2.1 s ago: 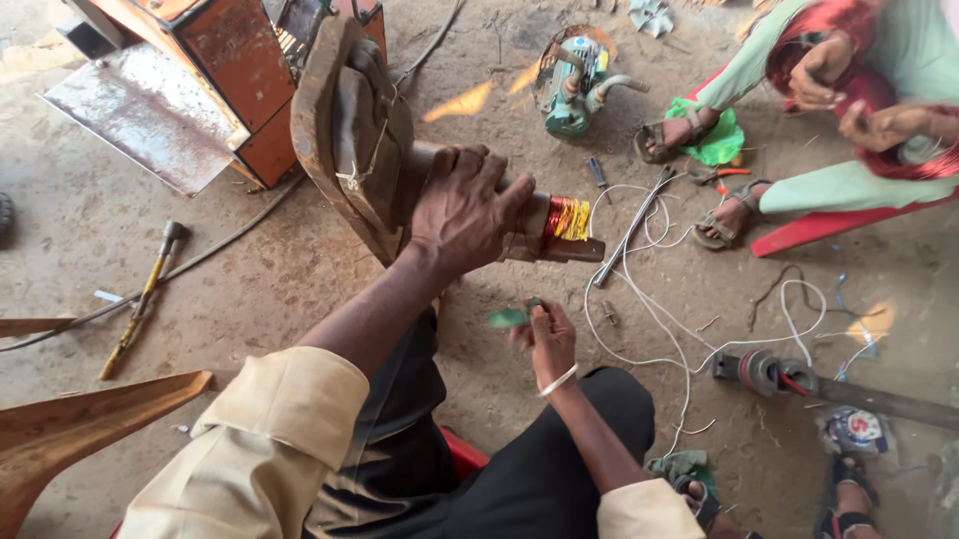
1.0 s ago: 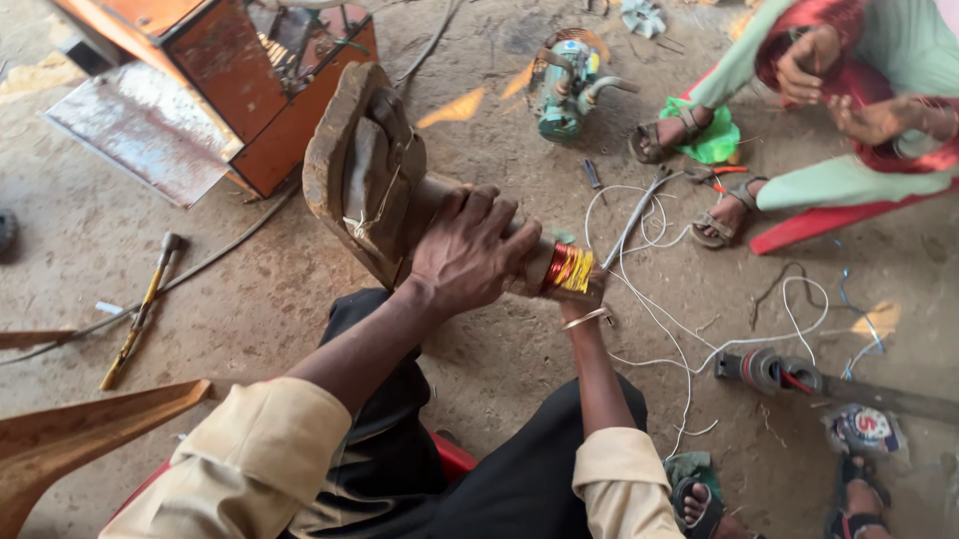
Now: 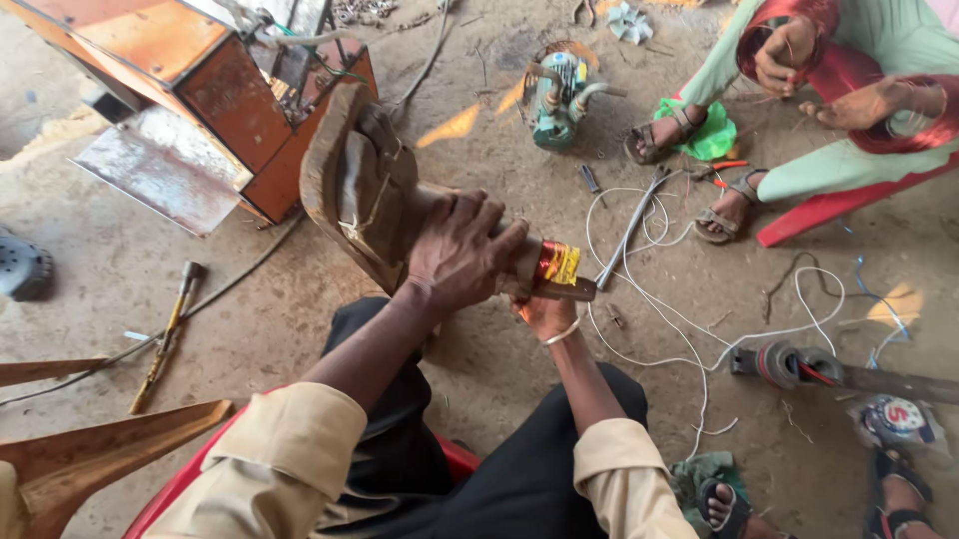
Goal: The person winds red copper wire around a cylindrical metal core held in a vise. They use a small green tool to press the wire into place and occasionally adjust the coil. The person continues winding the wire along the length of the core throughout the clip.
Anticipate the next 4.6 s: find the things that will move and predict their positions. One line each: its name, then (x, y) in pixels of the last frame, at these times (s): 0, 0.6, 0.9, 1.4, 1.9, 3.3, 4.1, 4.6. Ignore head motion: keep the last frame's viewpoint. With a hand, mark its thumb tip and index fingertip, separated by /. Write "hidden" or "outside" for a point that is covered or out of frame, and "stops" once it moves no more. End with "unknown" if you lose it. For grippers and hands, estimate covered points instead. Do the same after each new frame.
small green tool: hidden hidden (512, 377) (594, 185) (593, 216) hidden (539, 378) (502, 429)
red copper wire: (548, 260) (572, 267) (598, 262) (608, 296) (588, 279) (603, 288) (582, 264) (568, 260)
left hand: (501, 260)/(522, 221) (525, 261)/(535, 232) (548, 252)/(558, 224) (552, 279)/(563, 240) (544, 264)/(547, 227) (540, 272)/(547, 232) (544, 260)/(538, 213) (537, 253)/(523, 217)
right hand: (548, 269)/(521, 248) (514, 271)/(516, 266) (520, 378)/(525, 376) (598, 203)/(593, 193) (633, 242)/(623, 239) (536, 287)/(535, 280) (564, 382)/(566, 378) (522, 428)/(529, 419)

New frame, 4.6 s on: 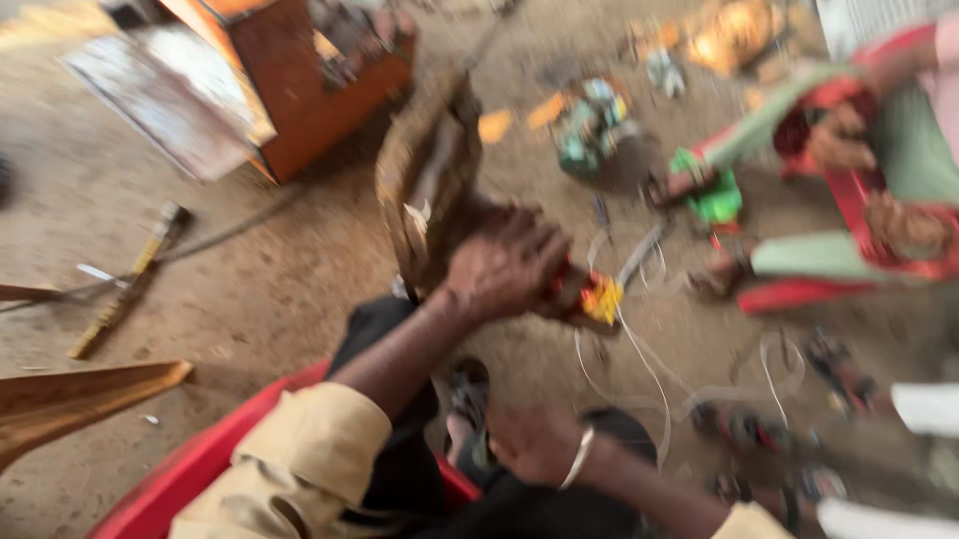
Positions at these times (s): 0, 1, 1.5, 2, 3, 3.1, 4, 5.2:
small green tool: (482, 448) hidden hidden hidden (520, 369) (518, 368) hidden (488, 319)
red copper wire: (581, 292) (576, 302) (584, 309) (583, 322) (555, 310) (556, 309) (556, 291) (534, 286)
left hand: (564, 283)/(558, 244) (543, 288)/(560, 247) (549, 306)/(566, 256) (546, 307)/(569, 268) (518, 294)/(551, 252) (523, 293)/(551, 248) (533, 291)/(557, 250) (515, 281)/(548, 249)
right hand: (504, 450)/(511, 442) (502, 389)/(505, 380) (526, 330)/(532, 323) (569, 271)/(570, 266) (535, 371)/(540, 362) (531, 371)/(534, 361) (510, 327)/(505, 316) (503, 322)/(496, 308)

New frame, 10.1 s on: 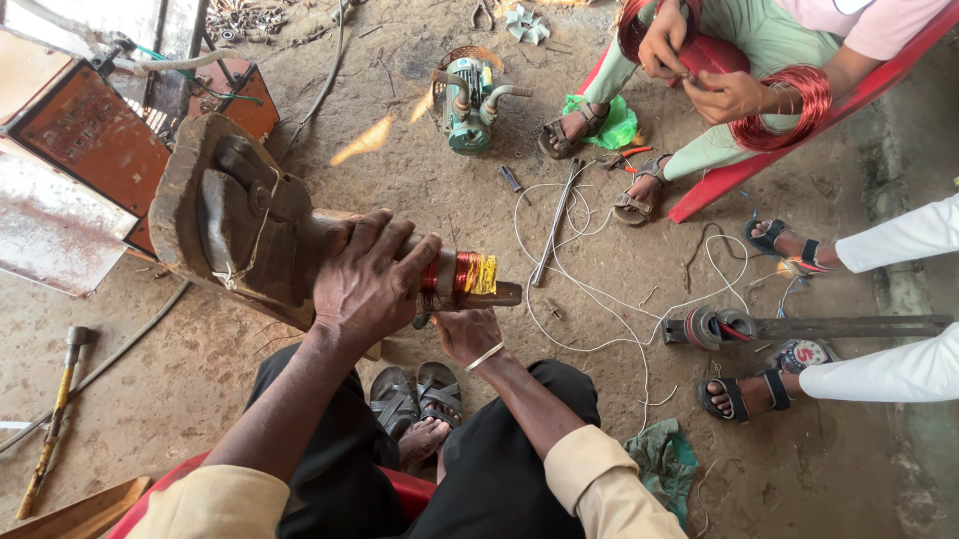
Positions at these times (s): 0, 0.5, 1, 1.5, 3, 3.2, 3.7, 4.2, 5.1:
small green tool: (420, 320) (419, 321) (419, 322) (414, 322) (422, 324) (422, 324) (502, 265) (691, 251) hidden
red copper wire: (451, 271) (450, 273) (454, 272) (452, 273) (462, 277) (463, 277) (446, 279) (424, 301) (377, 397)
left hand: (414, 279)/(433, 236) (413, 275)/(434, 237) (417, 281)/(436, 238) (415, 272)/(436, 234) (432, 283)/(448, 241) (431, 283)/(450, 240) (407, 284)/(438, 241) (383, 293)/(420, 249) (355, 336)/(380, 293)
right hand: (431, 317)/(435, 321) (428, 315)/(429, 313) (429, 320)/(429, 318) (427, 325)/(426, 321) (430, 324)/(435, 329) (427, 320)/(433, 326) (514, 263)/(509, 252) (709, 244)/(717, 238) (683, 171)/(690, 171)

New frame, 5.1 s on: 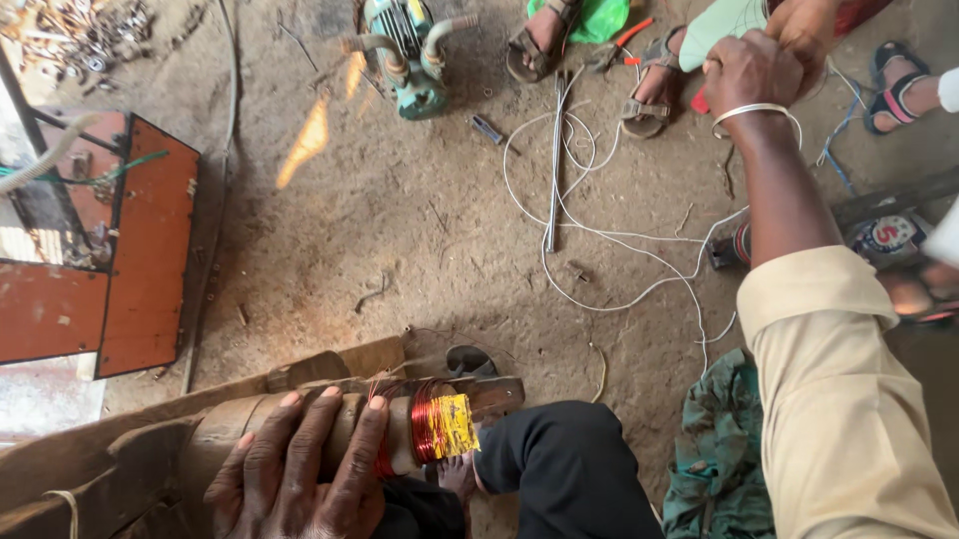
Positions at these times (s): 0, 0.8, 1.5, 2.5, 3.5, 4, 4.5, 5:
small green tool: hidden (687, 179) (547, 247) (477, 278) (450, 313) (434, 319) (450, 305) (447, 322)
red copper wire: (420, 425) (467, 384) (495, 219) (414, 283) (405, 312) (398, 289) (404, 300) (405, 303)
left hand: (358, 464)/(368, 406) (406, 433)/(434, 377) (455, 428)/(428, 349) (376, 315)/(373, 300) (387, 302)/(368, 297) (394, 321)/(382, 301) (386, 323)/(391, 323) (391, 322)/(387, 308)
right hand: (703, 60)/(713, 57) (676, 134)/(692, 127) (537, 207)/(541, 206) (458, 240)/(464, 239) (420, 281)/(425, 279) (414, 279)/(402, 289) (419, 315)/(413, 296) (428, 283)/(423, 286)

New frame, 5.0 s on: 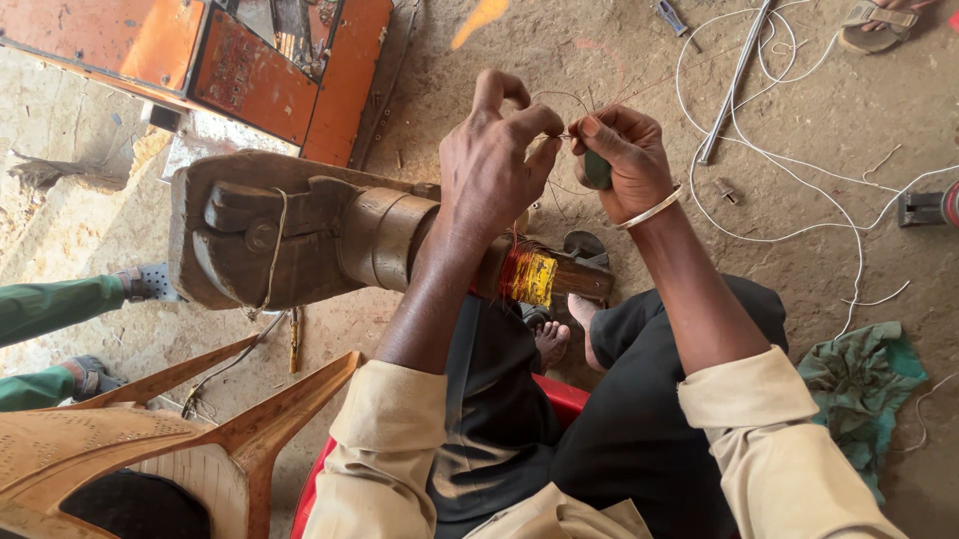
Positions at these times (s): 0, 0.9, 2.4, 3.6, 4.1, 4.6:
small green tool: (596, 169) (597, 165) (618, 134) (672, 135) (653, 129) (634, 140)
red copper wire: (566, 135) (567, 140) (595, 145) (603, 137) (604, 136) (599, 155)
left hand: (553, 142)/(554, 127) (556, 157)/(548, 141) (569, 188)/(571, 166) (560, 130)/(563, 150) (602, 167)/(593, 159) (599, 229)/(583, 204)
right hand: (590, 124)/(583, 130) (566, 148)/(572, 124) (595, 118)/(599, 121) (634, 139)/(671, 86) (601, 117)/(618, 106) (605, 113)/(618, 98)

